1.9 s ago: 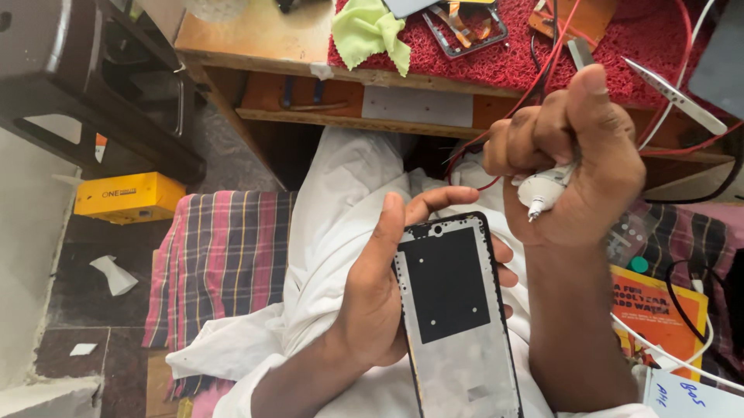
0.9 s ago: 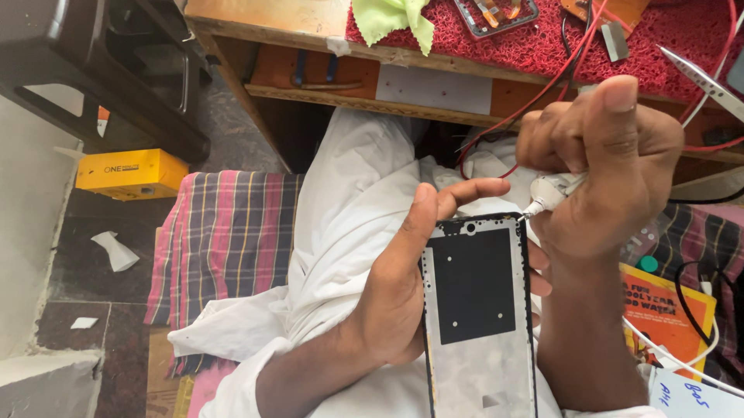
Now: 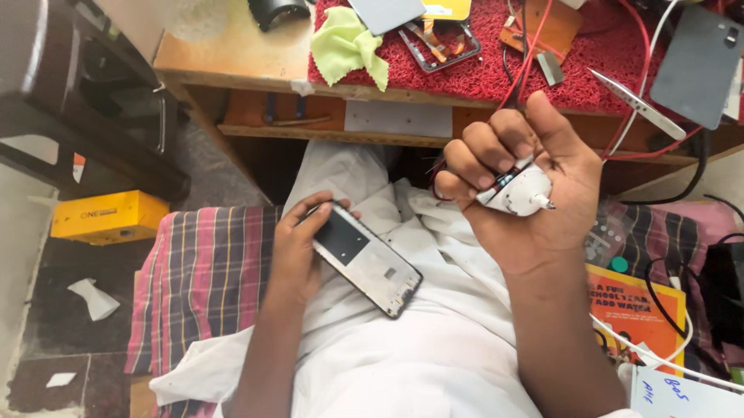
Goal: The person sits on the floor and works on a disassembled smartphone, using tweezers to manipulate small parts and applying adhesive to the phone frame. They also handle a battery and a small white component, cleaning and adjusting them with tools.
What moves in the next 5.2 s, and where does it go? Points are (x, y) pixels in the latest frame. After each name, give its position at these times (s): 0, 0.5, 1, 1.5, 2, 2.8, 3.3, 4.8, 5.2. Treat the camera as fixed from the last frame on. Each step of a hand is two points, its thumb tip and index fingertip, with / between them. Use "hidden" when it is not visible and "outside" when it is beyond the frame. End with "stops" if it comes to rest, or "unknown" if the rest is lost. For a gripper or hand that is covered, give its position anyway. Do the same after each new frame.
black and silver phone frame: (364, 258) (343, 265) stops
white adhesive tube: (516, 190) (485, 210) (419, 232) (421, 206) (430, 212) (430, 220) (490, 313) (472, 266) (465, 262)
left hand: (329, 205)/(337, 195) (409, 224)/(404, 203) (398, 218)/(394, 217) (414, 201)/(404, 203) (420, 198)/(415, 212) (406, 220)/(429, 232) (440, 301)/(468, 278) (469, 281)/(479, 288) (465, 276)/(473, 264)
right hand: (547, 96)/(535, 167) (523, 118)/(495, 181) (420, 214)/(407, 212) (429, 196)/(408, 197) (429, 196)/(426, 195) (447, 227)/(445, 210) (463, 204)/(459, 191) (497, 303)/(501, 275) (480, 266)/(473, 247)

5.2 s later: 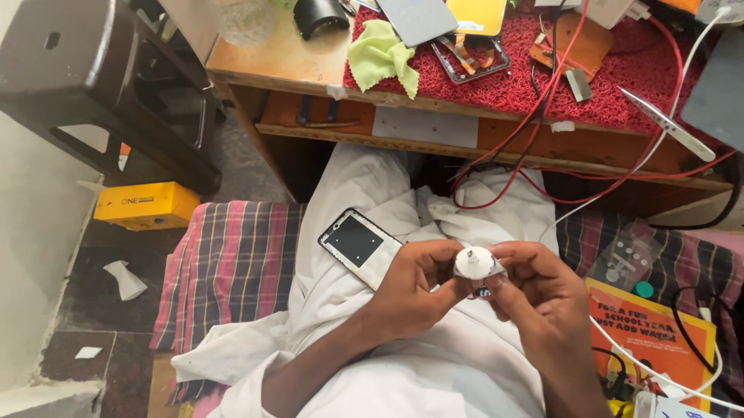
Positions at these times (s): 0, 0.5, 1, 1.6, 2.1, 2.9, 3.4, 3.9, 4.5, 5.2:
white adhesive tube: (478, 269) (481, 260) (477, 255) (510, 253) (521, 265) (498, 247) (481, 238) (430, 210) (419, 232) (457, 243)
metal tweezers: (668, 125) (668, 125) (668, 125) (668, 125) (668, 125) (668, 125) (668, 125) (668, 125) (694, 154) (623, 227)
left hand: (477, 283)/(486, 272) (480, 284)/(485, 250) (468, 269)/(467, 268) (496, 276)/(475, 272) (558, 291)/(545, 252) (527, 257)/(516, 234) (485, 268)/(484, 234) (432, 226)/(437, 223) (425, 240)/(416, 243) (447, 256)/(466, 211)
right hand: (494, 275)/(488, 256) (496, 260)/(499, 253) (477, 285)/(471, 246) (518, 276)/(519, 230) (534, 279)/(529, 247) (508, 255)/(499, 234) (494, 262)/(485, 221) (638, 139)/(655, 137) (687, 152)/(698, 143) (672, 230)/(669, 200)

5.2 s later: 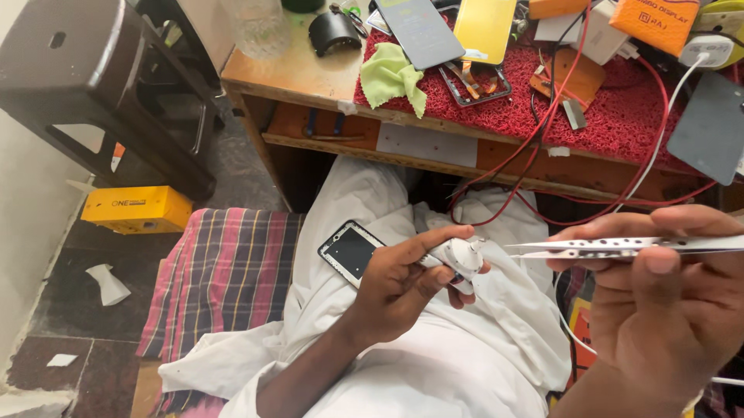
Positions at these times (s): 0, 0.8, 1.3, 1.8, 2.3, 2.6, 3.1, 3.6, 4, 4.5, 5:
white adhesive tube: (457, 259) (463, 278) (450, 256) (445, 245) (454, 251) (448, 251) (441, 230) (469, 265) (488, 287) (484, 278) (526, 245)
metal tweezers: (628, 246) (613, 271) (538, 290) (508, 273) (601, 209) (607, 138) (601, 139) stops
left hand: (448, 271)/(466, 228) (450, 287)/(469, 246) (438, 264)/(462, 227) (421, 247)/(460, 219) (433, 254)/(468, 223) (435, 254)/(460, 226) (428, 235)/(449, 204) (459, 283)/(462, 267) (478, 306)/(475, 292) (479, 297)/(473, 289) (514, 274)/(512, 243)
right hand: (664, 254)/(661, 225) (656, 293)/(655, 285) (552, 335)/(574, 331) (516, 329)/(511, 324) (588, 216)/(595, 212) (601, 147)/(602, 136) (535, 205)/(582, 174) (472, 282)/(473, 267) (487, 304)/(498, 283) (486, 293)/(494, 279) (599, 187)/(544, 236)

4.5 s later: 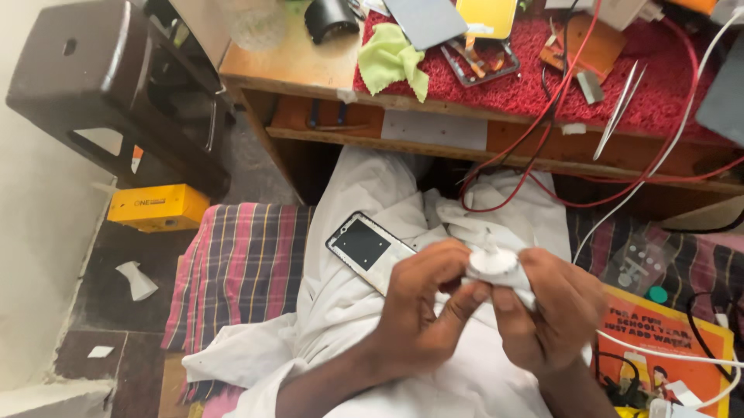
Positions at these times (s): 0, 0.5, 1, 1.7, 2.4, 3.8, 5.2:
white adhesive tube: (495, 266) (541, 230) (547, 228) (487, 261) hidden (503, 241) (464, 221)
left hand: (489, 286)/(484, 278) (528, 260)/(525, 229) (522, 253)/(506, 221) (452, 219)/(477, 189) (548, 231)/(561, 243) (486, 218)/(492, 203) (447, 229)/(456, 206)
right hand: (498, 281)/(507, 267) (620, 165)/(560, 220) (634, 156)/(567, 213) (545, 206)/(508, 247) (543, 235)/(499, 243) (575, 179)/(526, 229) (483, 214)/(464, 205)

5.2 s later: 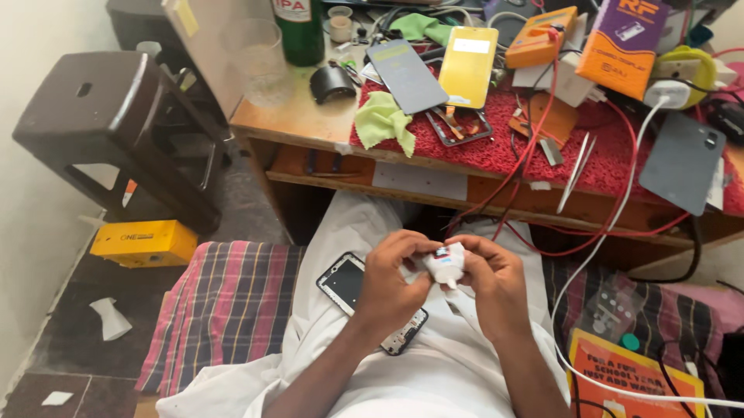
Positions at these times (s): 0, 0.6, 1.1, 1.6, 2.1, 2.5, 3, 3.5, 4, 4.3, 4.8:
white adhesive tube: (446, 262) (443, 247) (454, 264) (450, 272) (439, 250) (440, 252) (440, 252) (439, 239) (422, 237) (435, 244) (422, 269)
left hand: (431, 269)/(439, 248) (429, 241)/(434, 245) (449, 268)/(457, 272) (445, 276)/(451, 280) (443, 258)/(445, 249) (440, 257)/(445, 253) (432, 257)/(427, 266) (432, 245)/(442, 250) (428, 239)/(433, 246) (439, 242)/(443, 237) (417, 273)/(420, 292)
right hand: (464, 256)/(446, 247) (458, 260)/(447, 261) (474, 260)/(460, 262) (456, 264)/(448, 266) (437, 255)/(428, 245) (439, 254)/(433, 237) (447, 256)/(445, 229) (451, 265)/(446, 260) (441, 251)/(437, 235) (438, 267)/(432, 253) (429, 285)/(446, 262)

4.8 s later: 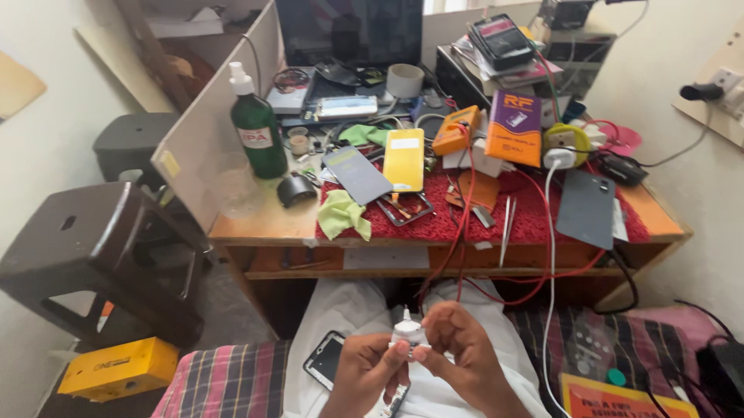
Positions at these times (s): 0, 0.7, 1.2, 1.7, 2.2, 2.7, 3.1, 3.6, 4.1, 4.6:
white adhesive tube: (408, 338) (396, 321) (392, 311) (408, 311) (376, 292) (360, 332) (365, 325) (372, 323) (377, 321) (382, 317)
metal tweezers: (508, 231) (508, 231) (508, 231) (510, 223) (516, 251) (407, 312) (421, 312) hidden hidden hidden
left hand: (404, 343)/(412, 362) (395, 332)/(406, 335) (398, 320)/(395, 321) (413, 319)/(411, 319) (379, 311)/(374, 283) (330, 310)/(359, 330) (344, 306)/(363, 330) (356, 295)/(345, 323) (387, 305)/(370, 314) (409, 312)/(402, 309)
right hand: (418, 353)/(429, 326) (408, 349)/(417, 340) (528, 253)/(532, 236) (524, 232)/(525, 218) (533, 247)/(540, 242) (448, 309)/(440, 299) (457, 318)/(452, 298) (389, 310)/(385, 277) unknown

